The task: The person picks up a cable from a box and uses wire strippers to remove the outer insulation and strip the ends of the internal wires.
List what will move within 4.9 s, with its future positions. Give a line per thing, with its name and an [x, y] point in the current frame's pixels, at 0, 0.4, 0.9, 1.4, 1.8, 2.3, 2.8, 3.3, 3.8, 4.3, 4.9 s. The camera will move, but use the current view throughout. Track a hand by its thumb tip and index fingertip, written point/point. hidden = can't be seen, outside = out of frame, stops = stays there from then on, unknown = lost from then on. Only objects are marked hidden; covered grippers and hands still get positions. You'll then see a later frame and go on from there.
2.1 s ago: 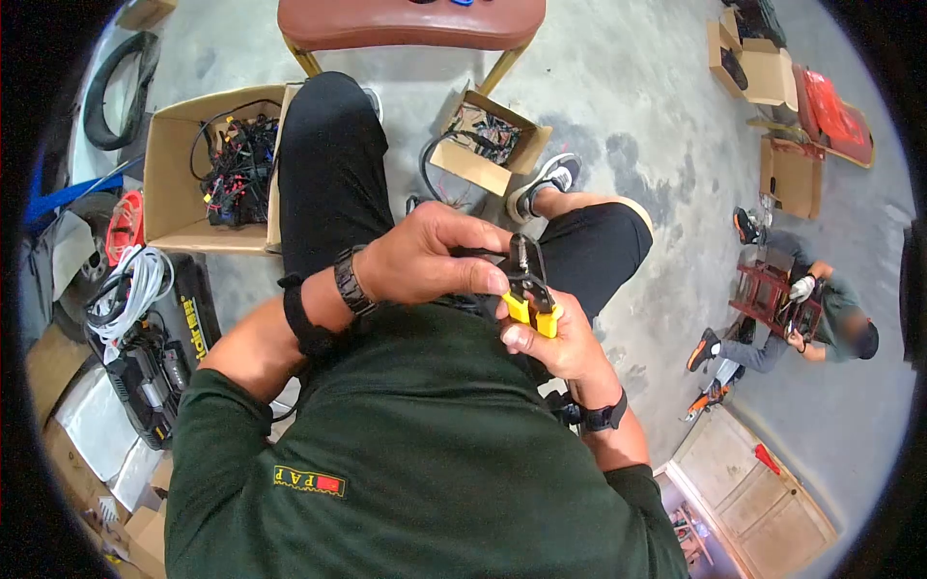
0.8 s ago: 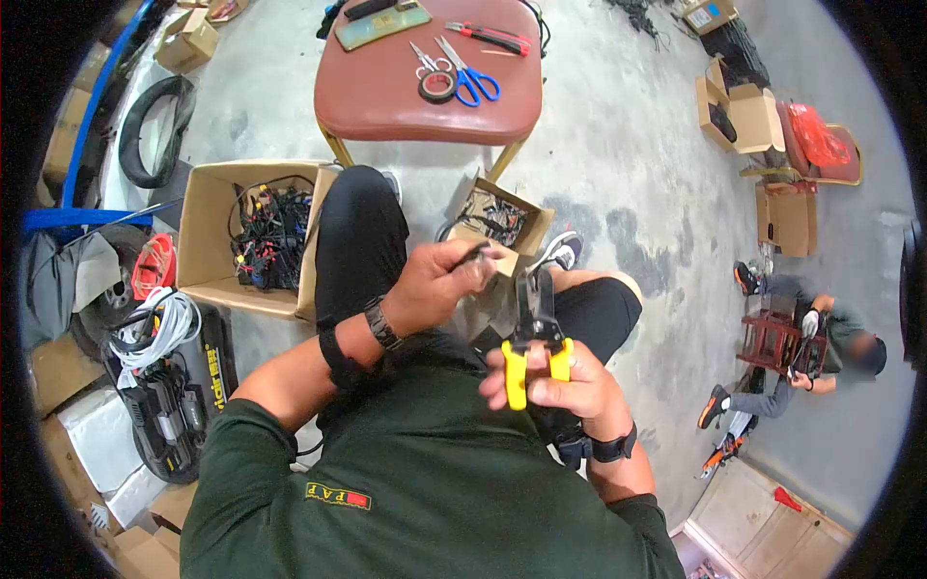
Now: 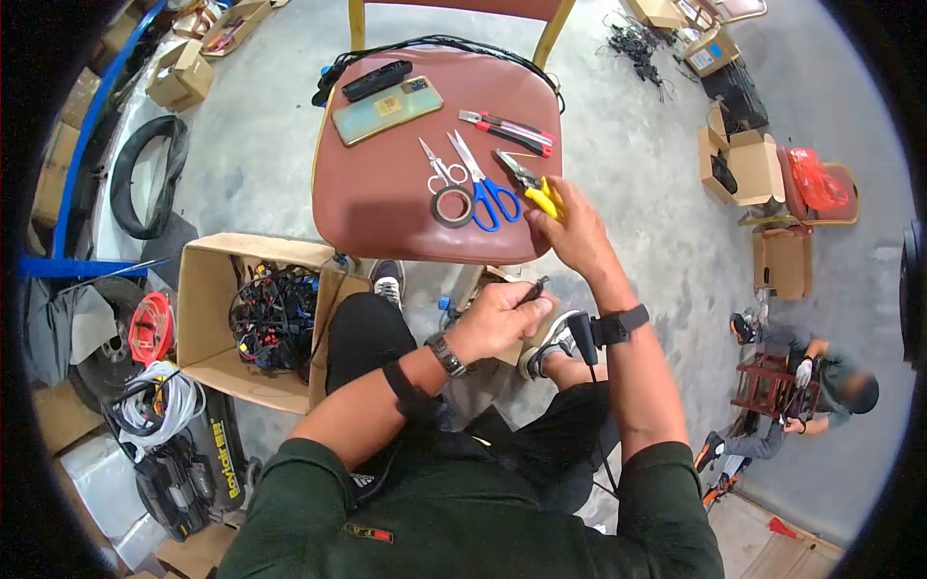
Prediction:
black cable with blue connector: [533, 292] [532, 268] [572, 285] [586, 260] [598, 295] [597, 315] [597, 318] [610, 323] [617, 333] [608, 327] [607, 334]
left hand: [546, 304]/[552, 312] [546, 274]/[551, 282] [576, 298]/[576, 305] [589, 273]/[586, 273] [597, 306]/[596, 295] [588, 315]/[589, 313] [591, 318]/[592, 316] [595, 328]/[596, 324] [602, 330]/[603, 329] [600, 332]/[602, 330] [600, 331]/[598, 337]
right hand: [535, 215]/[550, 181] [557, 227]/[559, 204] [576, 288]/[573, 279] [597, 247]/[590, 245] [623, 280]/[609, 280] [615, 298]/[607, 305] [615, 302]/[600, 303] [625, 319]/[611, 308] [638, 325]/[627, 324] [624, 310]/[622, 312] [621, 314]/[608, 322]

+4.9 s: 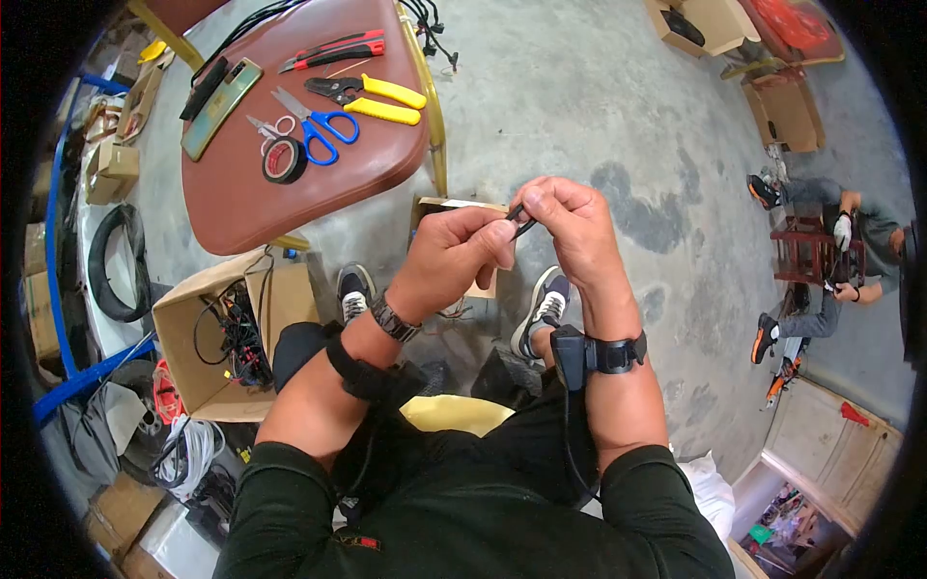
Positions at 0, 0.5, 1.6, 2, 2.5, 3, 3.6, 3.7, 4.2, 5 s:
black cable with blue connector: [523, 229] [519, 245] [532, 266] [536, 275] [532, 288] [484, 211] [528, 242] [533, 241] [559, 232] [528, 236]
black cable piece: [513, 214] [509, 221] [528, 225] [530, 235] [526, 247] [471, 165] [523, 199] [515, 202] [132, 290] [268, 332]
left hand: [507, 229]/[516, 237] [510, 236]/[512, 253] [520, 246]/[522, 256] [523, 254]/[520, 268] [517, 264]/[506, 269] [469, 192]/[478, 194] [503, 220]/[507, 233] [501, 228]/[505, 243] [109, 350]/[130, 324] [279, 353]/[273, 351]
right hand: [531, 193]/[520, 211] [517, 200]/[516, 210] [565, 162]/[517, 188] [549, 175]/[522, 188] [531, 185]/[522, 178] [496, 230]/[478, 198] [566, 158]/[552, 180] [566, 157]/[552, 180] [561, 138]/[546, 163] [541, 152]/[528, 171]

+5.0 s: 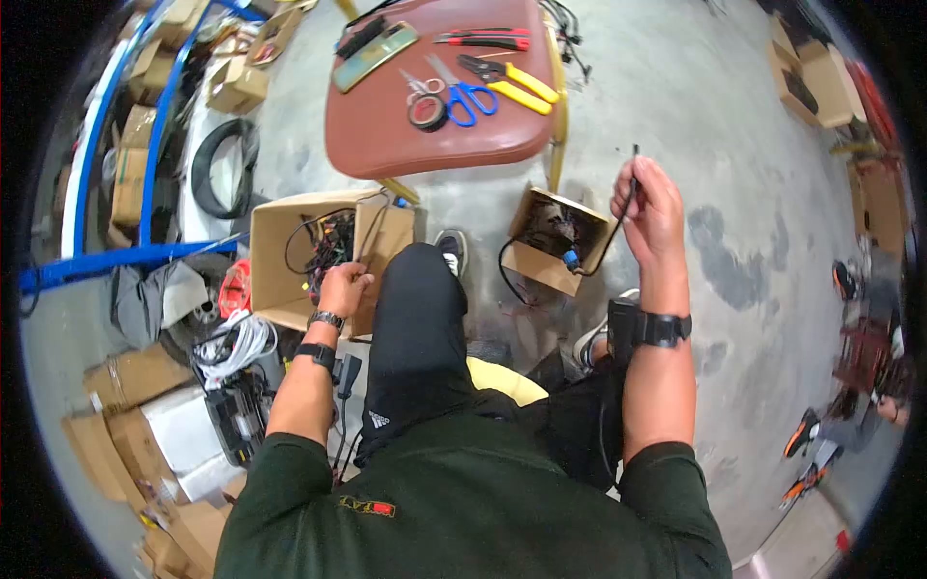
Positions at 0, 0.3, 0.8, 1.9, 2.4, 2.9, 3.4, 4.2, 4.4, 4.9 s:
yellow-handled wire strippers: [500, 77] [500, 77] [500, 77] [499, 76] [607, 66] [626, 145] [600, 178] [575, 181] [576, 182] [578, 175]
black cable with blue connector: [616, 227] [635, 217] [594, 229] [532, 143] [526, 128] [547, 127] [552, 137] [550, 146] [553, 148] [558, 150]
black cable piece: [361, 258] [366, 229] [372, 223] stops
left hand: [367, 276]/[361, 273] [365, 248]/[363, 237] [576, 230]/[582, 235] [521, 155]/[539, 154] [521, 135]/[534, 138] [541, 134]/[551, 129] [546, 143]/[556, 139] [550, 150]/[554, 151] [550, 153]/[553, 157] [553, 156]/[557, 163]
right hand: [640, 160]/[627, 174] [658, 160]/[645, 173] [611, 187]/[599, 194] [528, 110]/[532, 88] [621, 117]/[603, 104] [612, 172]/[603, 158] [596, 206]/[588, 188] [581, 210]/[579, 185] [582, 210]/[584, 180] [594, 209]/[595, 168]

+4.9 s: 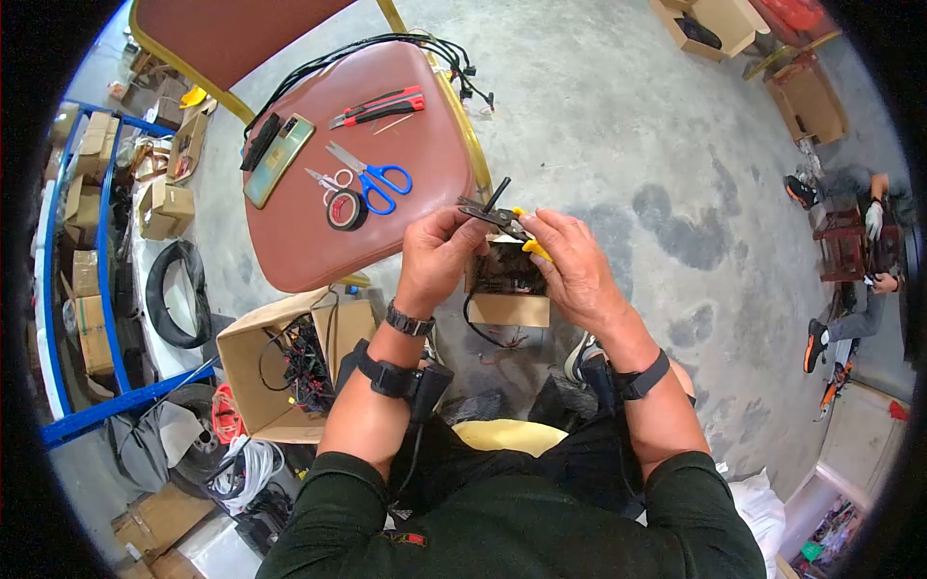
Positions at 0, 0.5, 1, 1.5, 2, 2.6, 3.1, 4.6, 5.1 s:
yellow-handled wire strippers: [513, 227] [511, 227] [508, 228] [517, 234] [517, 238] [519, 244] [523, 245] stops
black cable with blue connector: [485, 211] [484, 212] [480, 214] [486, 219] [489, 219] [493, 234] stops
left hand: [482, 221]/[488, 225] [480, 223]/[483, 229] [478, 219]/[484, 227] [484, 222]/[489, 233] [486, 227]/[490, 234] [489, 242]/[499, 255] [498, 241]/[503, 250] [502, 242]/[505, 246] [500, 242]/[502, 259]
right hand: [539, 258]/[528, 218] [539, 261]/[528, 218] [540, 261]/[527, 219] [534, 268]/[539, 223] [527, 268]/[535, 239] [547, 264]/[538, 223] [556, 271]/[541, 228] [565, 272]/[547, 236] [566, 265]/[555, 247]

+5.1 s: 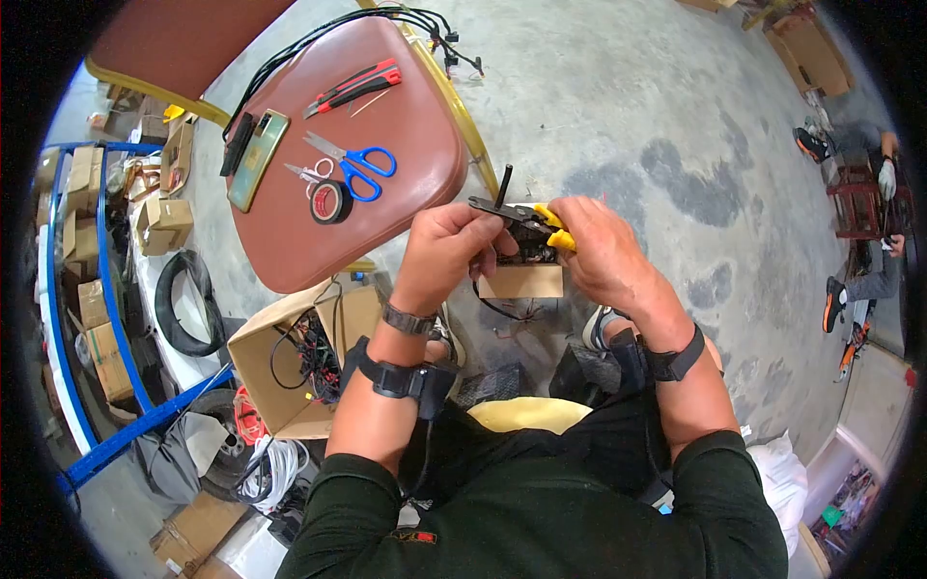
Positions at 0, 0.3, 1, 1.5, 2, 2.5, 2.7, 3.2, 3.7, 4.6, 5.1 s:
black cable with blue connector: [497, 210] [492, 212] [503, 210] [504, 213] [504, 211] [503, 213] [505, 210] [497, 229] [506, 214] stops
left hand: [497, 219]/[501, 238] [487, 220]/[497, 233] [502, 220]/[509, 220] [501, 222]/[506, 222] [501, 224]/[511, 229] [501, 222]/[509, 231] [500, 223]/[508, 231] [504, 220]/[516, 225] [503, 225]/[512, 234] [499, 224]/[508, 231] [505, 222]/[513, 227]
right hand: [574, 237]/[560, 218] [566, 242]/[548, 218] [579, 231]/[551, 184] [574, 229]/[546, 182] [581, 232]/[555, 200] [574, 236]/[546, 200] [576, 235]/[548, 202] [581, 233]/[557, 204] [577, 238]/[550, 203] [573, 244]/[545, 211] [578, 238]/[557, 213]

